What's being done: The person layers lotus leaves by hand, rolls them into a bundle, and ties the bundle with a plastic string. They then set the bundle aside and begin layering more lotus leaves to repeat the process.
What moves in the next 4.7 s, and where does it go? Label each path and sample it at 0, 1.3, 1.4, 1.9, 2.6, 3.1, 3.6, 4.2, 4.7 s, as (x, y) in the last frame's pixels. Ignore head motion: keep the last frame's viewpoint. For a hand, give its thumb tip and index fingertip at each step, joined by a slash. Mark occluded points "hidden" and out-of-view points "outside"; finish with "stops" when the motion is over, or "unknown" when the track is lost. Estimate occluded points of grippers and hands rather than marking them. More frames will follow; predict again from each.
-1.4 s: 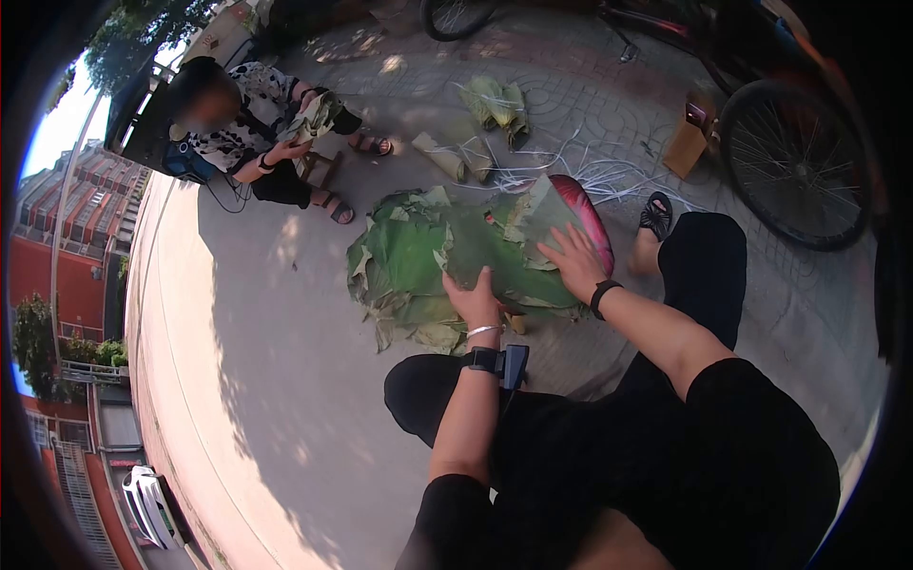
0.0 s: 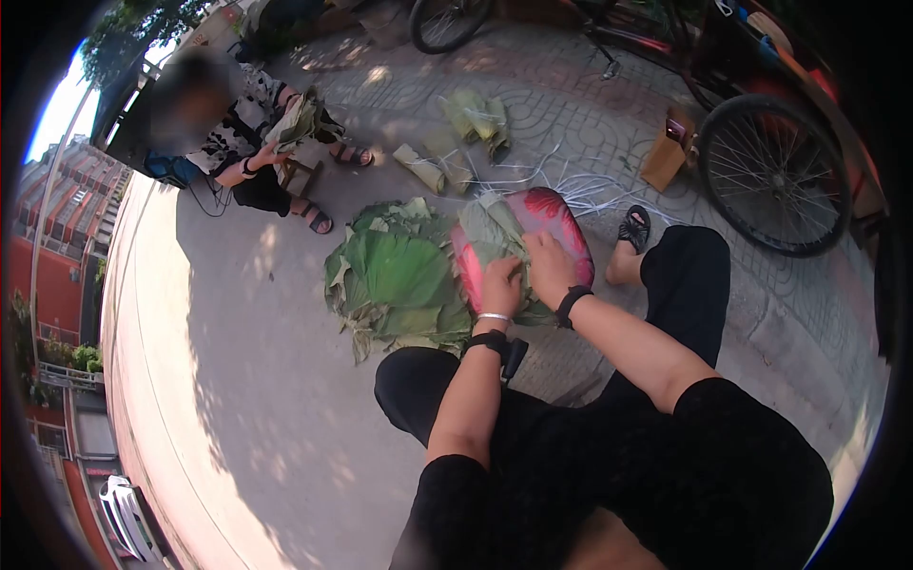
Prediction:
rolled lotus leaf bundle: (502, 252) (498, 264) (499, 264) (522, 279) (473, 218) (473, 199) (463, 213) (446, 186) (490, 218)
white plastic string: hidden hidden hidden hidden hidden hidden (523, 164) (481, 170) (528, 207)
left hand: (517, 276)/(520, 263) (490, 272)/(488, 261) (484, 270)/(486, 259) (515, 288)/(505, 271) (473, 243)/(471, 239) (469, 232)/(465, 229) (468, 238)/(462, 237) (454, 217)/(456, 207) (491, 249)/(496, 238)
right hand: (534, 257)/(530, 241) (525, 282)/(518, 276) (520, 287)/(513, 277) (521, 242)/(515, 239) (611, 169)/(605, 172) (583, 208)/(579, 203) (535, 184)/(531, 180) (485, 181)/(478, 180) (514, 223)/(504, 219)

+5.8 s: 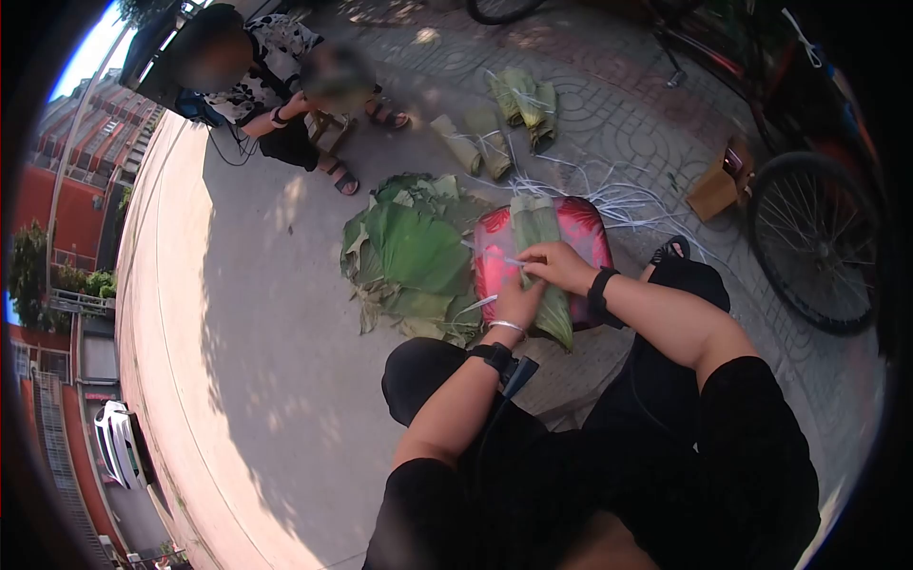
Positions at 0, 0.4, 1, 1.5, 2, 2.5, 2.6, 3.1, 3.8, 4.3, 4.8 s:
white plastic string: (506, 262) (490, 256) (518, 252) (528, 263) (524, 261) (527, 268) (524, 267) (517, 261) (523, 274) (522, 262) (529, 277)
left hand: (539, 281)/(530, 275) (490, 252)/(492, 227) (500, 247)/(475, 213) (516, 266)/(515, 240) (508, 259)/(506, 241) (509, 267)/(499, 251) (510, 267)/(500, 252) (512, 254)/(502, 234) (514, 270)/(505, 236) (519, 263)/(516, 240) (521, 267)/(515, 240)
right hand: (525, 267)/(519, 263) (520, 269)/(517, 264) (524, 272)/(520, 271) (526, 263)/(520, 252) (527, 265)/(521, 260) (541, 261)/(546, 257) (527, 268)/(537, 269) (519, 272)/(522, 270) (527, 269)/(526, 267) (524, 273)/(523, 269) (527, 261)/(524, 253)

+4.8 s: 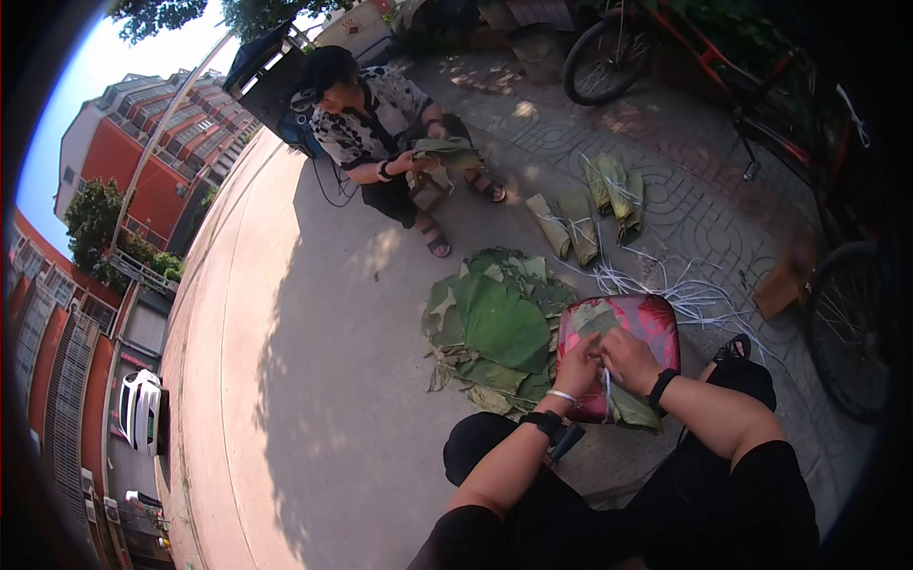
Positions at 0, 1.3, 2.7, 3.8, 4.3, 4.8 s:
rolled lotus leaf bundle: (611, 365) (606, 360) (557, 324) (585, 281) (576, 185) (576, 185)
white plastic string: (605, 369) (603, 363) (557, 329) (580, 275) (578, 183) (578, 183)
left hand: (598, 359)/(598, 332) (583, 350)/(573, 335) (546, 324)/(546, 327) (532, 348)/(514, 324) (530, 337)/(513, 311) (473, 328)/(455, 309)
right hand: (607, 355)/(606, 348) (628, 358)/(635, 338) (606, 366)/(599, 352) (574, 307)/(568, 315) (543, 246)/(549, 249) (479, 370)/(477, 365)

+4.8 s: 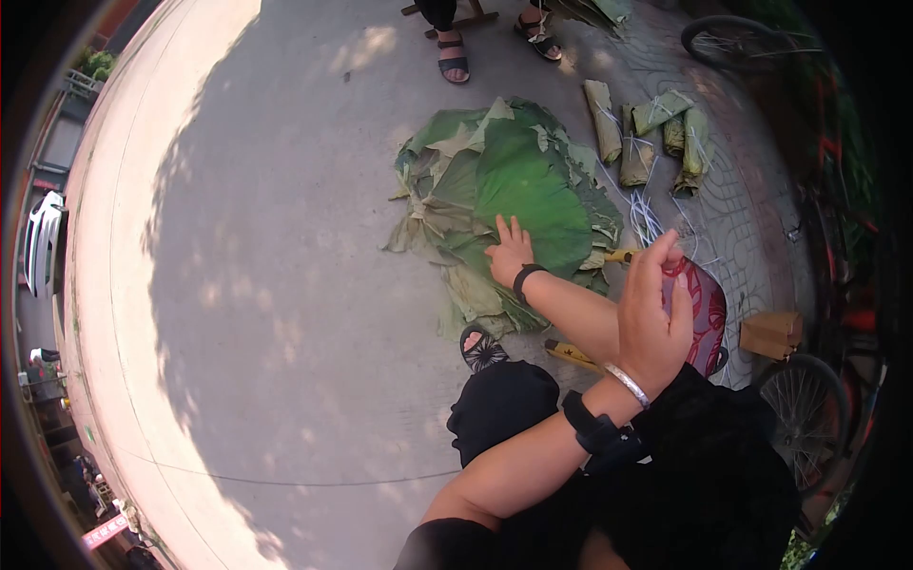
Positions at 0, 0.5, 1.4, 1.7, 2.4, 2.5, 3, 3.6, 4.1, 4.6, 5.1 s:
bright green lotus leaf: (532, 199) (534, 200) (707, 348) (680, 345) (679, 346) (671, 343) (675, 316) stops
large ribbed lotus leaf: (459, 182) (459, 182) (459, 182) (459, 182) (459, 182) (459, 182) (507, 193) (580, 154) (842, 243) (680, 327) (666, 320)
left hand: (677, 280)/(666, 231) (681, 284)/(680, 248) (685, 358)/(697, 343) (637, 331)/(635, 302) (652, 364)/(654, 348) (654, 361)/(658, 345) (674, 344)/(692, 335) (652, 325)/(658, 309) (650, 304)/(655, 288) (670, 312)/(653, 267) (619, 264)/(583, 235)
right hand: (494, 260)/(491, 251) (542, 198)/(551, 189) (677, 390)/(665, 366) (668, 399)/(662, 372) (656, 213)/(663, 194) (598, 200)/(600, 176) (463, 225)/(457, 207) (618, 97)/(608, 89) (833, 324)/(841, 301) (661, 407)/(653, 380) (656, 416)/(647, 390)

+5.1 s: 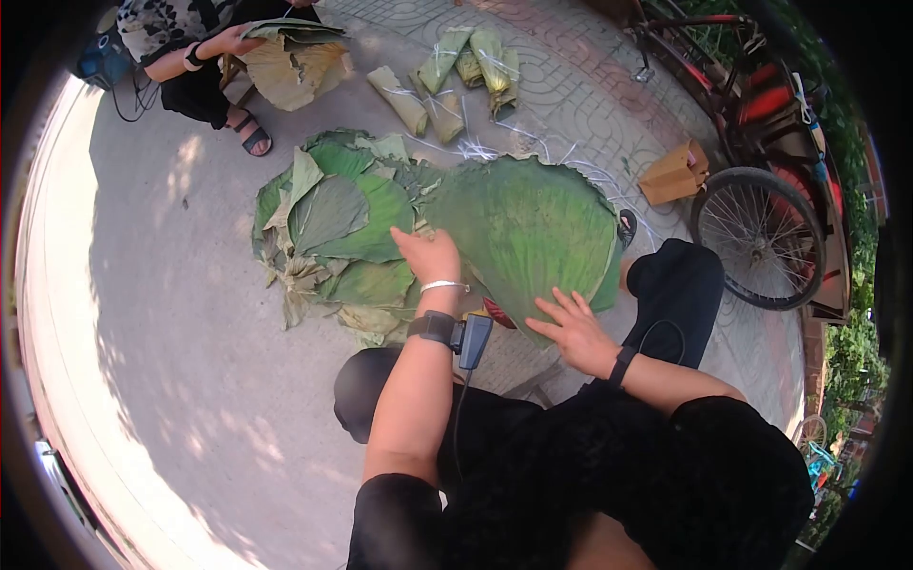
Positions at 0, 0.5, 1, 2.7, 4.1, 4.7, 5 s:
large ribbed lotus leaf: (534, 239) (528, 235) (533, 214) (533, 214) (533, 214) (533, 214) hidden
green lotus leaf with grey patch: (351, 217) (351, 217) (351, 217) (340, 195) (518, 218) (515, 226) (521, 226)
left hand: (435, 232)/(393, 228) (477, 258)/(456, 220) (516, 268)/(513, 237) (512, 255)/(509, 231) (451, 265)/(423, 257) (457, 254)/(455, 255) (498, 254)/(478, 239)
right hand: (562, 337)/(533, 320) (555, 339)/(529, 318) (342, 253)/(329, 240) (304, 183)/(300, 175) (572, 301)/(544, 293) (564, 317)/(543, 290) (547, 330)/(542, 285)

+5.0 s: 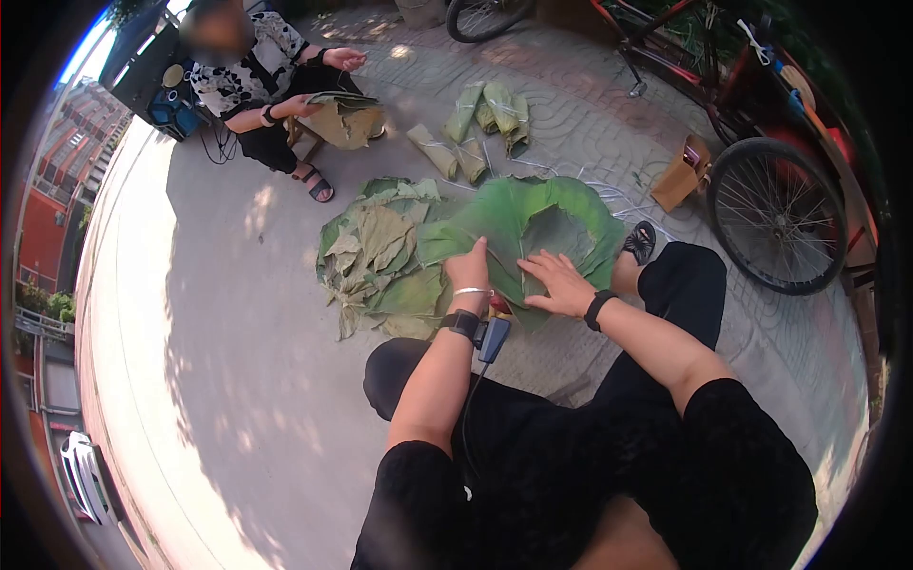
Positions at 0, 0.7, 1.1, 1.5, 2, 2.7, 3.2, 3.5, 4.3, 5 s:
green lotus leaf with grey patch: (525, 235) (528, 246) (542, 237) (542, 243) (518, 246) (508, 256) (516, 243) (518, 244) (517, 248) (526, 247)
left hand: (480, 242)/(467, 233) (491, 280)/(486, 282) (570, 296)/(566, 297) (535, 283)/(533, 243) (534, 284)/(528, 245) (463, 286)/(473, 293) (502, 258)/(456, 226) (516, 254)/(481, 222) (503, 270)/(496, 238) (521, 262)/(534, 243)
right hand: (530, 304)/(523, 266) (562, 267)/(560, 250) (568, 269)/(563, 243) (603, 245)/(605, 249) (563, 241)/(552, 213) (551, 273)/(523, 255) (548, 274)/(526, 255) (542, 273)/(530, 252) (552, 282)/(536, 249) (550, 283)/(537, 250)

